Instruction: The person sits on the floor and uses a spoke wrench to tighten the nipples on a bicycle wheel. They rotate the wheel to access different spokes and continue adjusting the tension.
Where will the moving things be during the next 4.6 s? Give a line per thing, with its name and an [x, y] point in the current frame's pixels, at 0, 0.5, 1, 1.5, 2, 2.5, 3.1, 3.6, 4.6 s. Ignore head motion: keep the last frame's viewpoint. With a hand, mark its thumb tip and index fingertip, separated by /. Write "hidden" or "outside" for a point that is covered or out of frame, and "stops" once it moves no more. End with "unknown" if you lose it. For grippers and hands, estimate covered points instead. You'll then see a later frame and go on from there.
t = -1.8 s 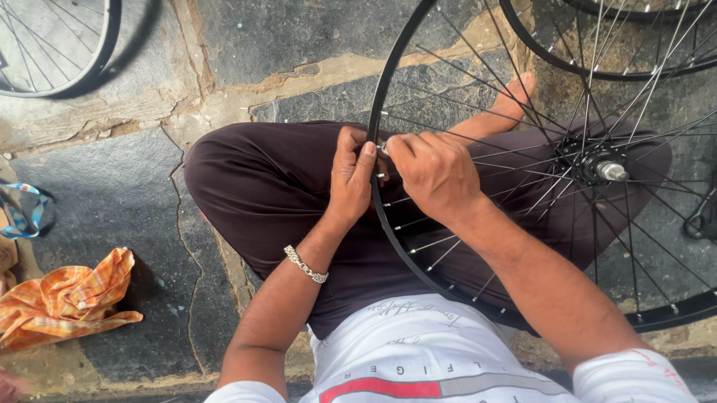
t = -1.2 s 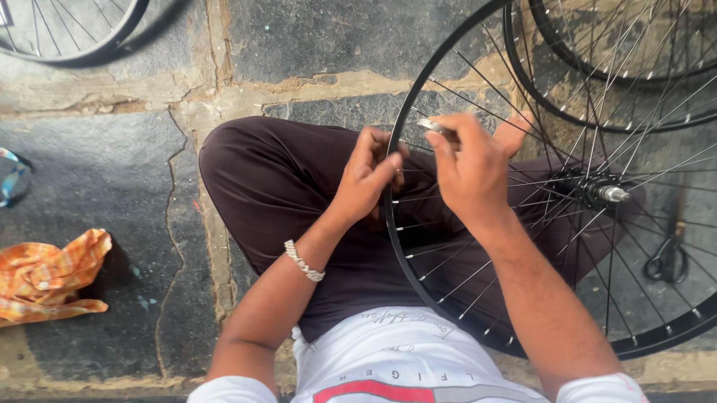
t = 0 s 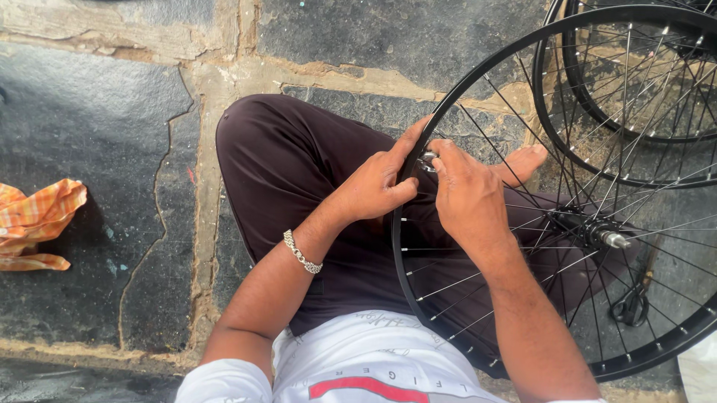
round silver spoke wrench: [428, 161] [430, 161] [423, 163] [425, 162] [416, 192] [418, 189] [438, 160] [451, 154] [453, 151]
left hand: [410, 186]/[423, 110] [409, 187]/[425, 112] [405, 187]/[423, 116] [401, 182]/[420, 116] [403, 177]/[415, 114] [403, 171]/[418, 115] [431, 133]/[456, 82] [421, 154]/[431, 150] [420, 153]/[435, 146]
right hand: [436, 158]/[432, 145] [430, 167]/[435, 155] [422, 180]/[427, 167] [421, 175]/[433, 168] [418, 185]/[424, 180] [413, 200]/[424, 185] [432, 184]/[440, 171] [453, 162]/[460, 144] [460, 146]/[465, 134]

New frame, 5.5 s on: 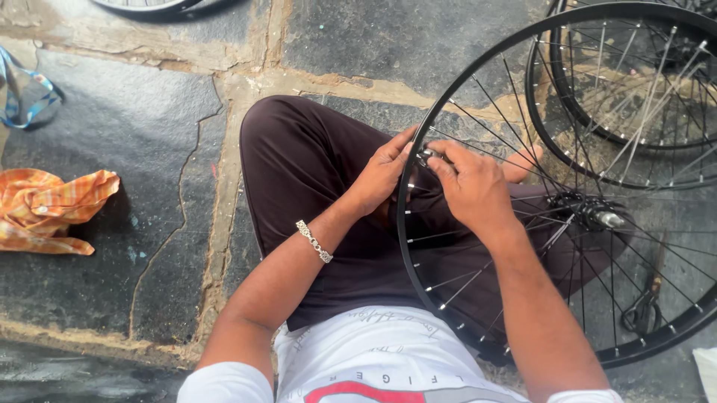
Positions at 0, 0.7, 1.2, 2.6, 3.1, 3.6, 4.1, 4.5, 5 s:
black spoked bicycle wheel: [585, 209] [587, 212] [580, 206] [583, 204] [579, 201] [574, 197] [571, 186] stops
round silver spoke wrench: [427, 156] [433, 155] [433, 159] [424, 179] [423, 178] [462, 146] [415, 145] [414, 151] [415, 156]
left hand: [412, 145]/[421, 125] [414, 134]/[427, 115] [407, 160]/[416, 151] [409, 162]/[418, 142] [406, 161]/[416, 139] [400, 183]/[414, 176] [398, 137]/[410, 118] stops
right hand: [432, 159]/[434, 147] [429, 163]/[442, 155] [430, 169]/[442, 161] [426, 181]/[433, 177] [424, 181]/[431, 177] [448, 151]/[466, 146] [415, 151]/[423, 141] [414, 159]/[419, 149] [412, 166]/[424, 145]

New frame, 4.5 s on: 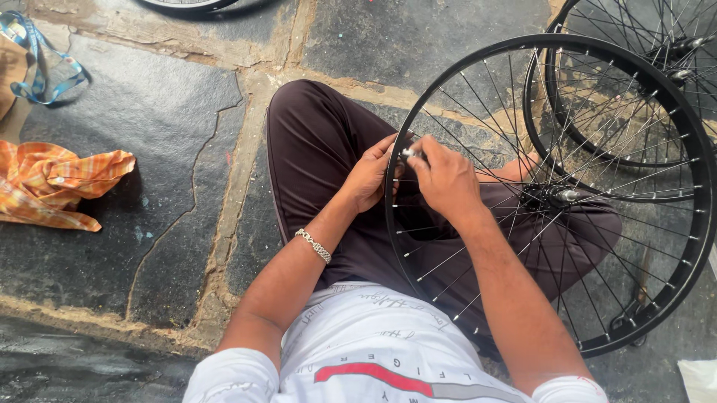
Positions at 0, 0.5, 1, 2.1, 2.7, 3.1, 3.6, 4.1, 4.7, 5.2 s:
black spoked bicycle wheel: [549, 196] [548, 198] [547, 194] [553, 204] [550, 198] [552, 199] [546, 198] [548, 201] [547, 200] [549, 211]
round silver spoke wrench: [412, 153] [412, 159] [405, 158] [419, 155] [411, 151] [420, 133] [410, 167] stops
left hand: [400, 146]/[408, 133] [399, 147]/[408, 135] [397, 148]/[408, 137] [401, 142]/[413, 135] [397, 177]/[405, 151] [394, 158]/[407, 131] stops
right hand: [412, 160]/[416, 152] [410, 168]/[422, 150] [407, 155]/[413, 155] [413, 169]/[425, 168] [411, 161]/[420, 150] [418, 146]/[429, 139] [412, 155]/[415, 152] [409, 169]/[413, 164] [408, 180]/[419, 163] [411, 176]/[419, 164]

